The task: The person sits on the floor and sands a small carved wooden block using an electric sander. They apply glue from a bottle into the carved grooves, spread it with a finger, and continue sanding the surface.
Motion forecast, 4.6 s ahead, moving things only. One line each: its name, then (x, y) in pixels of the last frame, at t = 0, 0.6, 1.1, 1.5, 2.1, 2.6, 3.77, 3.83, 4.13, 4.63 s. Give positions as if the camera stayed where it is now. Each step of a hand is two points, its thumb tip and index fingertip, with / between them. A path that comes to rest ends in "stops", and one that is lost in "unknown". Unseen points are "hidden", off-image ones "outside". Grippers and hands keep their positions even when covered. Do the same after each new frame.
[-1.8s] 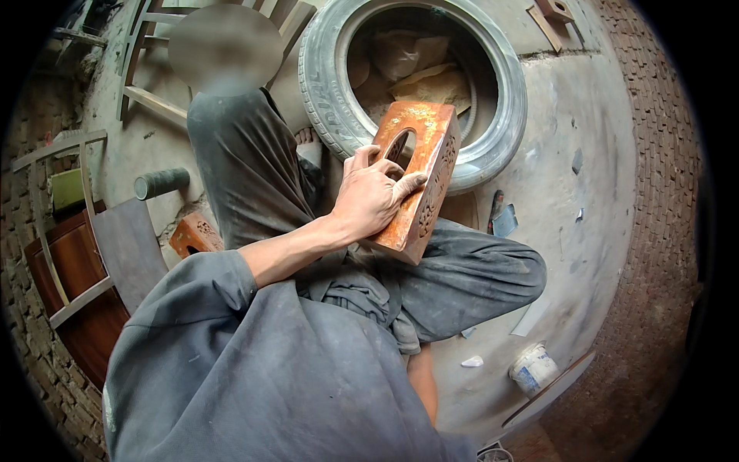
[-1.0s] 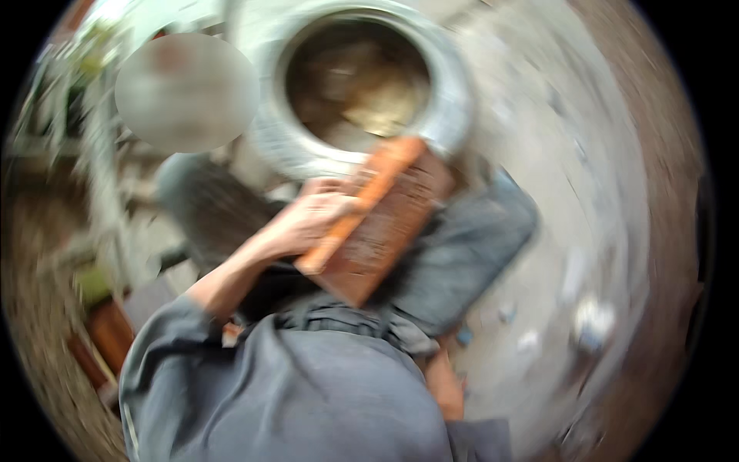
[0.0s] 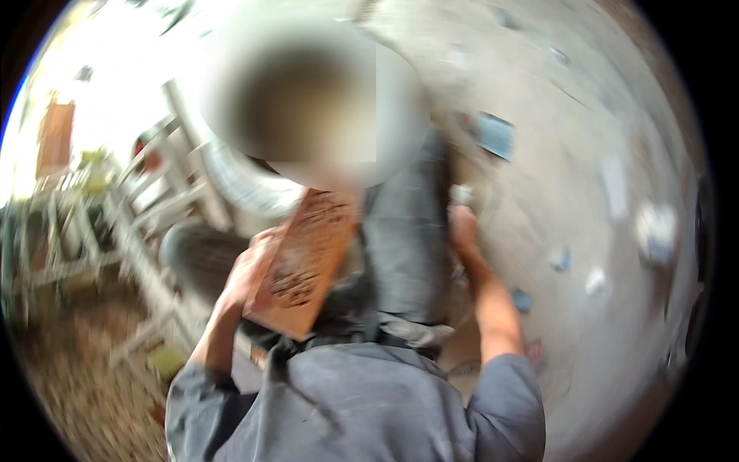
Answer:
carved wooden tissue box: (304, 260) (318, 258) (324, 258) (324, 259) stops
left hand: (269, 242)/(283, 237) (302, 258)/(316, 266) (305, 250)/(319, 265) (307, 253)/(322, 257) (308, 253)/(326, 255) (306, 254)/(322, 264) stops
right hand: (453, 210)/(452, 213) (475, 206)/(477, 209) (515, 200)/(514, 190) (313, 323)/(289, 320) (319, 327)/(288, 319) (336, 331)/(295, 320) (346, 325)/(293, 319) (347, 327)/(293, 315) (342, 327)/(282, 315) (349, 328)/(290, 313)

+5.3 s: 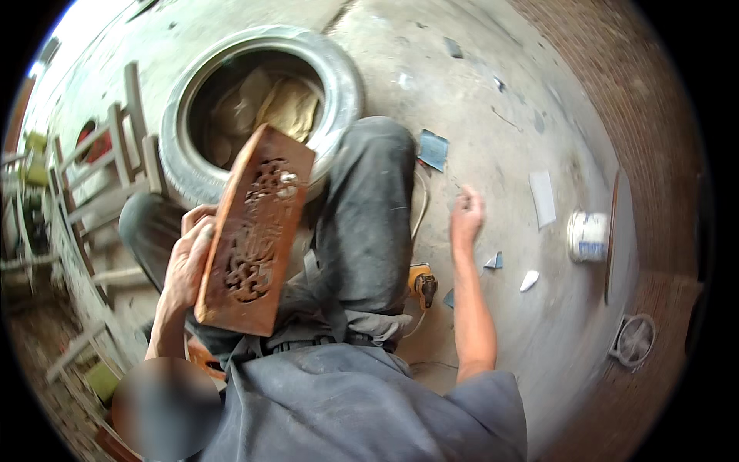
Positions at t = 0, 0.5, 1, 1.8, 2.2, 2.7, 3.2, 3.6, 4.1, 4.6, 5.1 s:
carved wooden tissue box: (256, 231) (267, 223) (274, 234) (277, 254) stops
small white glue bottle: hidden hidden hidden (332, 326) (331, 330) (322, 333) (326, 314) (324, 313) (317, 310) stops
left hand: (212, 228)/(229, 228) (232, 214)/(243, 211) (257, 227)/(264, 235) (269, 259)/(273, 271) (271, 263)/(276, 272) stops
right hand: (460, 198)/(461, 188) (401, 206)/(408, 203) (420, 206)/(430, 205) (327, 344)/(323, 312) (329, 350)/(307, 310) (325, 351)/(304, 320) (329, 338)/(317, 294) (324, 332)/(316, 286) (319, 330)/(310, 284) stops

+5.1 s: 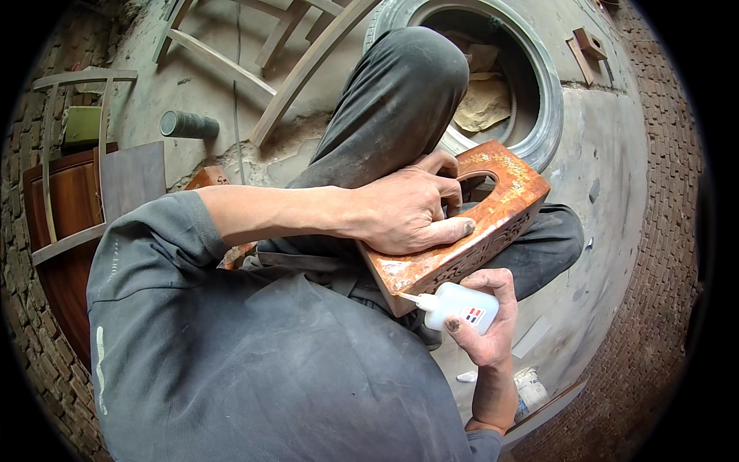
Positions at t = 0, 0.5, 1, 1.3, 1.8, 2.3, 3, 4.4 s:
carved wooden tissue box: (460, 225) (458, 225) (459, 226) (459, 225) (459, 224) (459, 224) (454, 227) (431, 200)
small white glue bottle: (460, 308) (459, 309) (463, 304) (463, 302) (465, 301) (462, 304) (525, 324) hidden
left hand: (464, 236)/(435, 236) (465, 235)/(436, 236) (465, 235)/(435, 234) (464, 234)/(436, 233) (464, 233)/(434, 231) (464, 229)/(432, 232) (456, 202)/(434, 211) (420, 173)/(413, 173)
right hand: (443, 325)/(470, 282) (443, 323)/(468, 283) (448, 320)/(471, 280) (449, 317)/(472, 278) (451, 316)/(474, 277) (448, 319)/(471, 278) (515, 342)/(531, 310) (465, 233)/(468, 232)

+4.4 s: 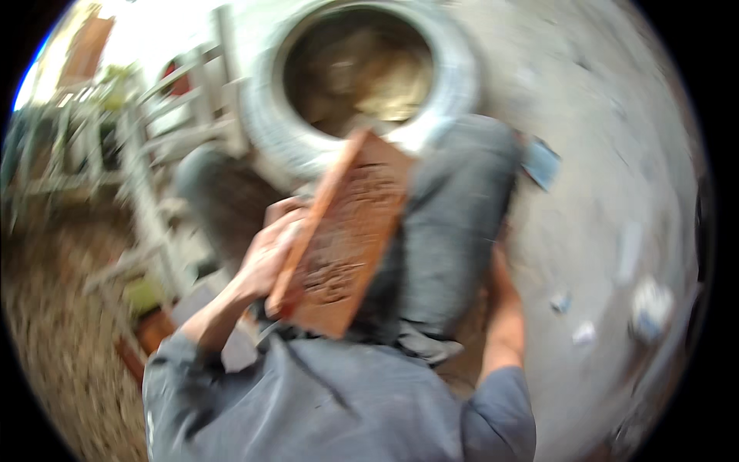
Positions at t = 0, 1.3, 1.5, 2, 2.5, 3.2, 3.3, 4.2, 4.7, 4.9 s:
left hand: (304, 228)/(317, 224) (332, 230)/(347, 233) (333, 234)/(347, 236) (330, 235)/(345, 234) (329, 235)/(346, 231) (330, 235)/(346, 239) stops
right hand: (484, 206)/(488, 202) (387, 296)/(381, 285) (321, 309)/(300, 303) (328, 328)/(297, 312) (339, 324)/(298, 312) (347, 317)/(296, 309) (345, 310)/(298, 294) (336, 321)/(297, 307) (333, 324)/(297, 316) (333, 316)/(293, 308)

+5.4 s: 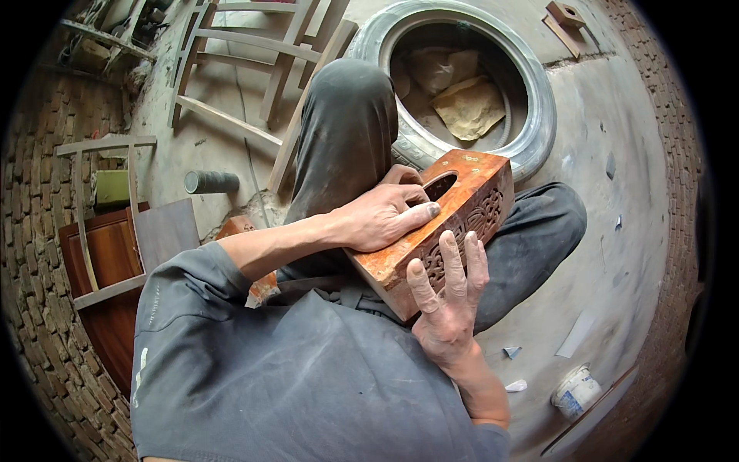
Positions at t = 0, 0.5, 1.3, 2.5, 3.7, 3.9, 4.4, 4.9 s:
small white glue bottle: hidden hidden hidden (561, 269) (435, 322) stops
left hand: (434, 210)/(427, 215) (433, 207)/(420, 222) (415, 202)/(415, 205) (432, 211)/(416, 219) (441, 226)/(418, 241) stops
right hand: (411, 290)/(397, 263) (416, 292)/(397, 265) (538, 281)/(549, 274) (555, 263)/(561, 264) (422, 335)/(422, 296) stops

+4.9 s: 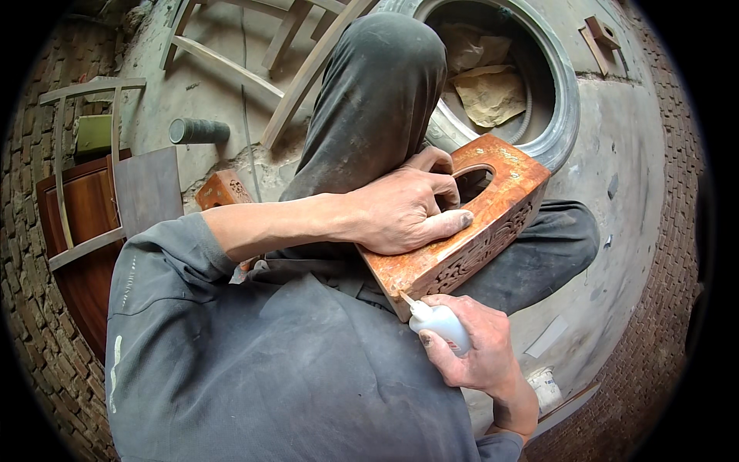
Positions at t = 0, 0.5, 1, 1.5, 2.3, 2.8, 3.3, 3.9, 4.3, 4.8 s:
carved wooden tissue box: (457, 223) (457, 223) (455, 222) (456, 223) (456, 223) (454, 224) (448, 216) (431, 228) (421, 227) (413, 225)
small white glue bottle: (439, 326) (438, 326) (435, 325) (434, 327) (441, 321) (441, 320) (429, 349) (431, 334) (430, 329) (555, 323)
left hand: (466, 227)/(430, 234) (468, 228)/(432, 233) (466, 227)/(431, 233) (466, 226)/(430, 233) (465, 226)/(433, 232) (466, 226)/(431, 229) (465, 223)/(431, 210) (460, 215)/(430, 208) (451, 207)/(423, 205) (436, 200)/(419, 199)
right hand: (423, 337)/(431, 300) (422, 337)/(429, 299) (421, 335)/(428, 299) (421, 335)/(427, 301) (426, 332)/(433, 297) (427, 331)/(437, 299) (420, 356)/(432, 334) (420, 338)/(448, 319) (419, 332)/(450, 320) (551, 343)/(572, 326)

